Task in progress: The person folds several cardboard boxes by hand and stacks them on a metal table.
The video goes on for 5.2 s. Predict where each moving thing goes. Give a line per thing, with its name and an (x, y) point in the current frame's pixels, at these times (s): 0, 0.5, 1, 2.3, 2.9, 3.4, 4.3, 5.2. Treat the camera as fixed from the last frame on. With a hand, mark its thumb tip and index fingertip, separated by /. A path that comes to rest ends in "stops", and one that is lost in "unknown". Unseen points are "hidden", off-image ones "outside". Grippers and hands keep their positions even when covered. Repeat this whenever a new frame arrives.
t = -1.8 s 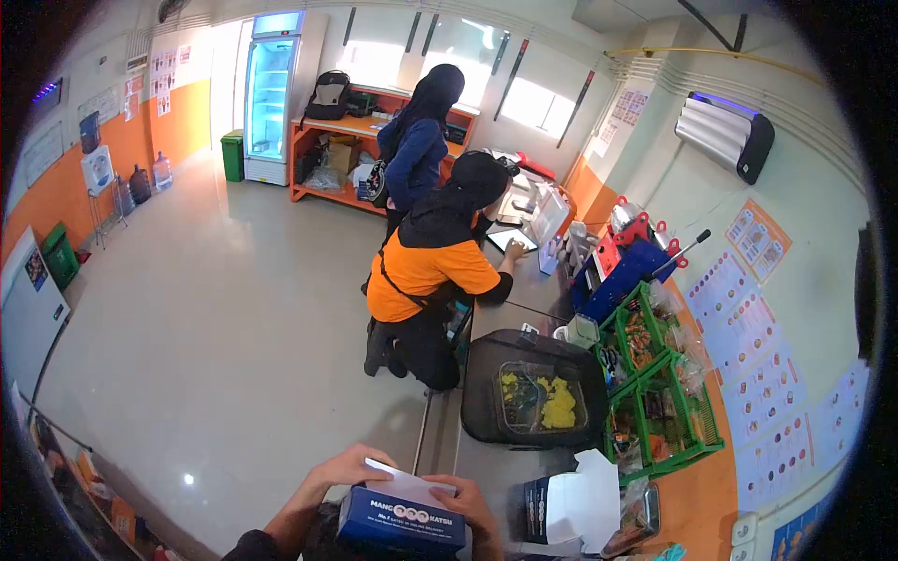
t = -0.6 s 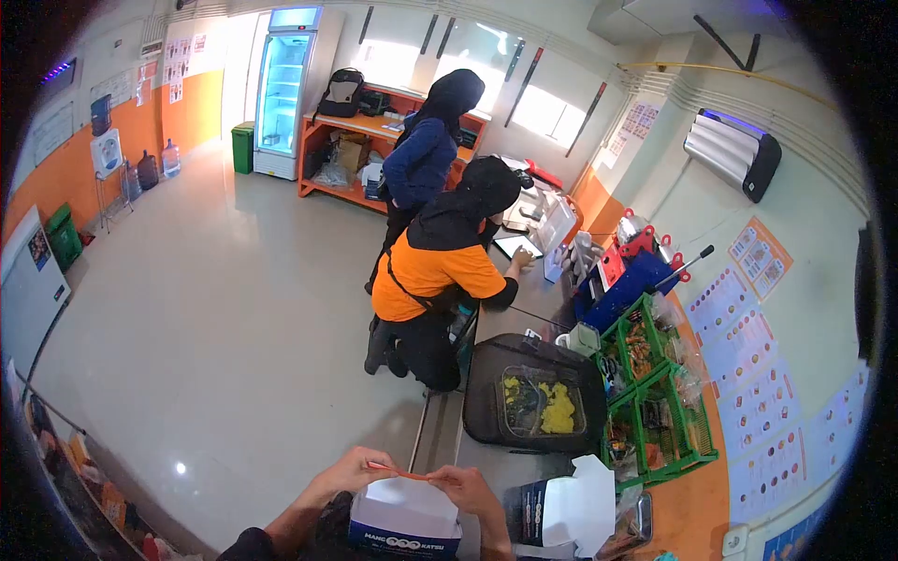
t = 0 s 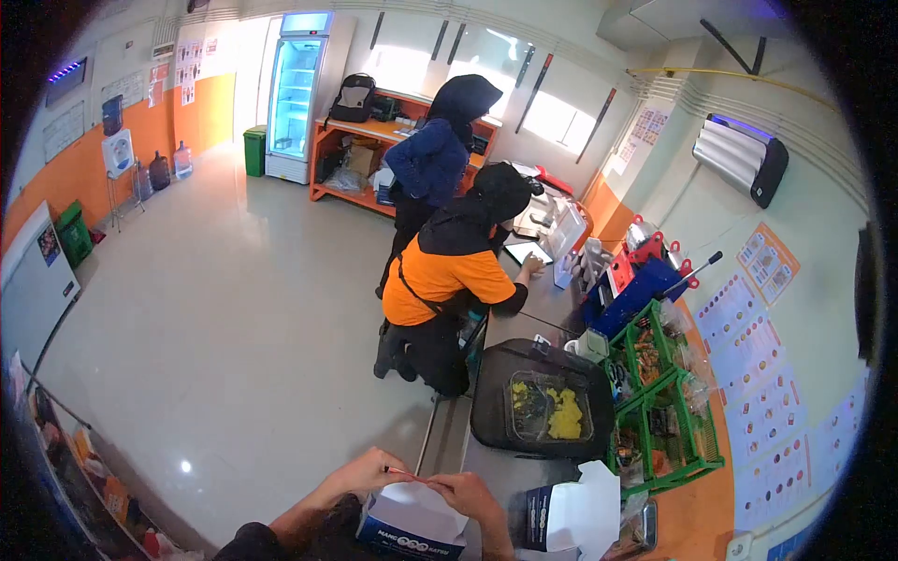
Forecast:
orange and navy Mang Katsu box: (414, 519) (425, 497) (434, 497) (478, 503) (476, 504) stops
left hand: (407, 477)/(410, 474) (396, 458)/(401, 449) (390, 461)/(396, 456) (460, 485)/(453, 467) (459, 484)/(449, 469) (459, 484)/(454, 470) (460, 478)/(449, 470) (447, 492)/(439, 464)
right hand: (431, 485)/(430, 478) (462, 476)/(463, 472) (488, 490)/(488, 481) (534, 507)/(514, 506) (519, 505)/(504, 505) (505, 509)/(504, 504) (500, 511)/(499, 501) (494, 510)/(506, 501)

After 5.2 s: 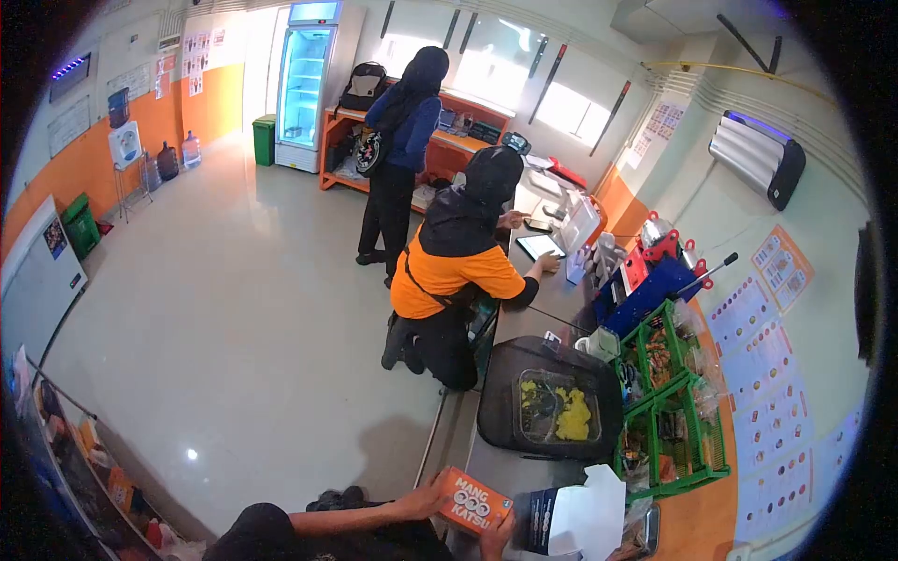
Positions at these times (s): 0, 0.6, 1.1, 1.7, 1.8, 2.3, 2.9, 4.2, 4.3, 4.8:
orange and navy Mang Katsu box: (473, 503) (473, 505) (480, 504) (486, 509) (486, 510) (481, 492) (534, 508) outside outside outside
left hand: (451, 493)/(444, 464) (454, 487)/(439, 468) (463, 495)/(444, 479) (466, 503)/(454, 488) (466, 503)/(451, 488) (460, 480)/(452, 468) (489, 502)/(497, 479) (492, 524)/(501, 509) (502, 540)/(514, 519) outside
right hand: (497, 511)/(510, 503) (502, 507)/(516, 499) (485, 495)/(511, 488) (478, 486)/(494, 478) (478, 486)/(494, 478) (450, 513)/(489, 471) (507, 537)/(544, 492) outside outside outside

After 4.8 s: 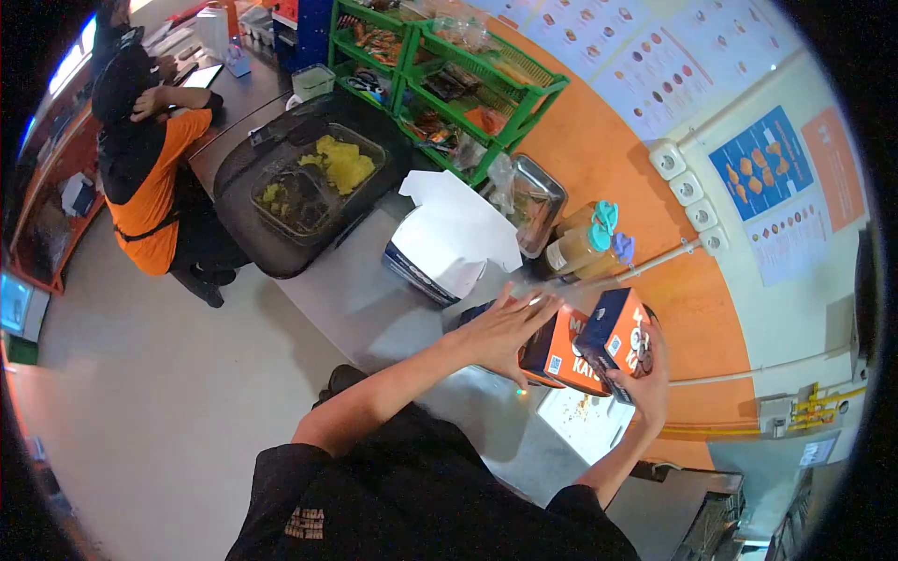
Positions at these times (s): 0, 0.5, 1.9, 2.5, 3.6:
orange and navy Mang Katsu box: (617, 341) (588, 327) (568, 350) stops
orange and navy Mang Katsu box: (560, 348) (532, 340) (509, 339) stops
left hand: (521, 384)/(557, 295) (508, 370)/(527, 286) (468, 316)/(470, 270) (445, 314)/(458, 282) (450, 333)/(443, 326)
right hand: (609, 370)/(646, 322) (582, 378)/(614, 307) (560, 404)/(586, 321) (557, 416)/(595, 335) (641, 355)/(623, 340)

